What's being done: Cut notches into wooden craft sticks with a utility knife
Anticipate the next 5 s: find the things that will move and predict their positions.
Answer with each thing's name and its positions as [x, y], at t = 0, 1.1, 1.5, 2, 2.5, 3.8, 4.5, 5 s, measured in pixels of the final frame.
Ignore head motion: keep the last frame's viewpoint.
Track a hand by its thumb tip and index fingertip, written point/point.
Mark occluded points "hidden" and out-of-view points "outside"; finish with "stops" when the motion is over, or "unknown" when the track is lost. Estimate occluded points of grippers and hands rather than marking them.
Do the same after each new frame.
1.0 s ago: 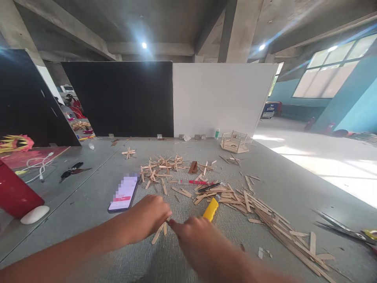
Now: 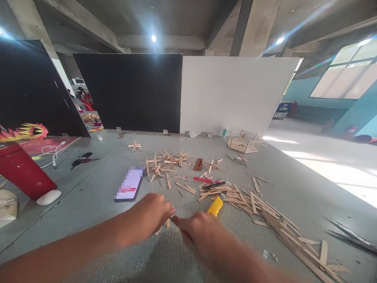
thin dark metal craft knife: hidden hidden hidden hidden [181, 223] [184, 226] [181, 221] [175, 231]
wooden craft stick: [160, 230] [159, 231] [159, 230] [160, 228] [169, 210] stops
left hand: [168, 209]/[160, 219] [170, 209]/[164, 221] [168, 213]/[162, 226] [170, 202]/[162, 215] [172, 218]/[171, 233] [169, 218]/[164, 235] stops
right hand: [187, 228]/[179, 228] [188, 239]/[173, 220] [188, 235]/[180, 231] [190, 236]/[176, 216] [186, 232]/[175, 218] [183, 236]/[177, 236] [189, 234]/[179, 215] [175, 252]/[172, 220]

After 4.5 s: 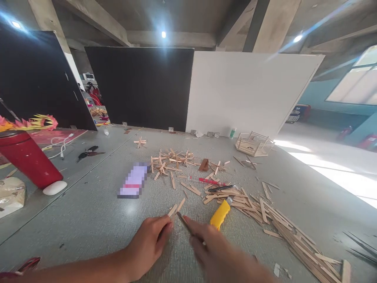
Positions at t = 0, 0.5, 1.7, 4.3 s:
thin dark metal craft knife: [185, 224] [178, 233] [192, 226] [205, 229]
wooden craft stick: [172, 211] [172, 211] [171, 212] [163, 216]
left hand: [172, 223]/[166, 240] [171, 222]/[168, 238] [172, 227]/[166, 241] [164, 238]/[155, 264]
right hand: [193, 239]/[183, 217] [177, 256]/[175, 222] [202, 232]/[182, 224] [220, 216]/[210, 215]

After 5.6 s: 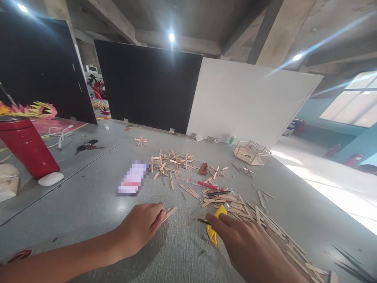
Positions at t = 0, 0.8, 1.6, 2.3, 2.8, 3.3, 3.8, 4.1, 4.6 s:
thin dark metal craft knife: [205, 222] [182, 224] [178, 228] [185, 216] [182, 217] [176, 220] [177, 219] [178, 219] [181, 219]
wooden craft stick: [170, 213] [169, 219] [171, 217] [179, 207] [176, 208] [171, 213] stops
wooden craft stick: [177, 211] [177, 211] hidden [168, 199] [166, 201] stops
left hand: [166, 213]/[159, 227] [178, 236]/[167, 248] [171, 226]/[164, 244] [160, 214]/[164, 207] [169, 231]/[163, 206] [170, 219]/[172, 222] [170, 225]/[169, 209] [158, 219]/[168, 207] [158, 218]/[167, 209]
right hand: [233, 236]/[205, 223] [200, 241]/[183, 221] [190, 244]/[175, 220] [200, 236]/[187, 218] [195, 235]/[184, 217] [190, 236]/[178, 219] [193, 235]/[181, 219] [194, 237]/[182, 219] [196, 238]/[182, 220]

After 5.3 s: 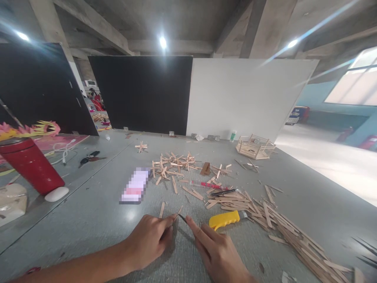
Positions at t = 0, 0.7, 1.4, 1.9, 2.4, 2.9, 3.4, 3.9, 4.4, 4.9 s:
left hand: [169, 226]/[179, 222] [164, 232]/[180, 220] [161, 224]/[169, 208] [167, 219]/[171, 217] [174, 224]/[172, 238] [174, 228]/[174, 217] [175, 230]/[173, 216] [175, 231]/[173, 218] [175, 231]/[173, 218] [183, 238]/[178, 228]

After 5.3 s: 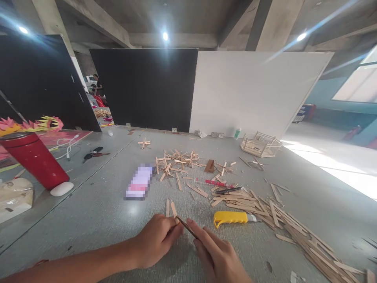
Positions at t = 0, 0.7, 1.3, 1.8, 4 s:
thin dark metal craft knife: [187, 227] [200, 237] [192, 236] [191, 228] [190, 227]
wooden craft stick: [175, 213] [189, 230] [187, 229] [187, 222] [187, 219]
left hand: [184, 223]/[174, 240] [183, 232]/[174, 246] [182, 228]/[170, 245] [181, 227]/[172, 245] [190, 224]/[177, 235]
right hand: [199, 242]/[186, 222] [223, 249]/[206, 242] [208, 250]/[193, 245] [207, 246]/[198, 231] [209, 238]/[196, 223]

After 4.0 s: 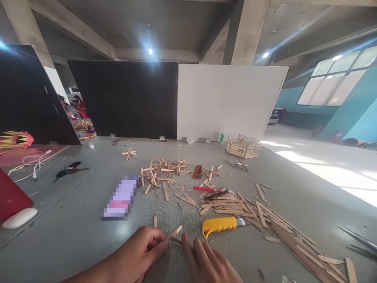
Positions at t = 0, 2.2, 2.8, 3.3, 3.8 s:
thin dark metal craft knife: [178, 243] [189, 245] [186, 255] [188, 253] [191, 250]
wooden craft stick: [174, 234] [172, 257] [172, 259] [176, 268] [178, 254]
left hand: [176, 240]/[164, 255] [170, 261]/[174, 231] outside/[181, 228] outside/[187, 237] outside/[181, 228]
right hand: [199, 252]/[185, 237] [215, 244]/[200, 254] [218, 271]/[197, 257] unknown

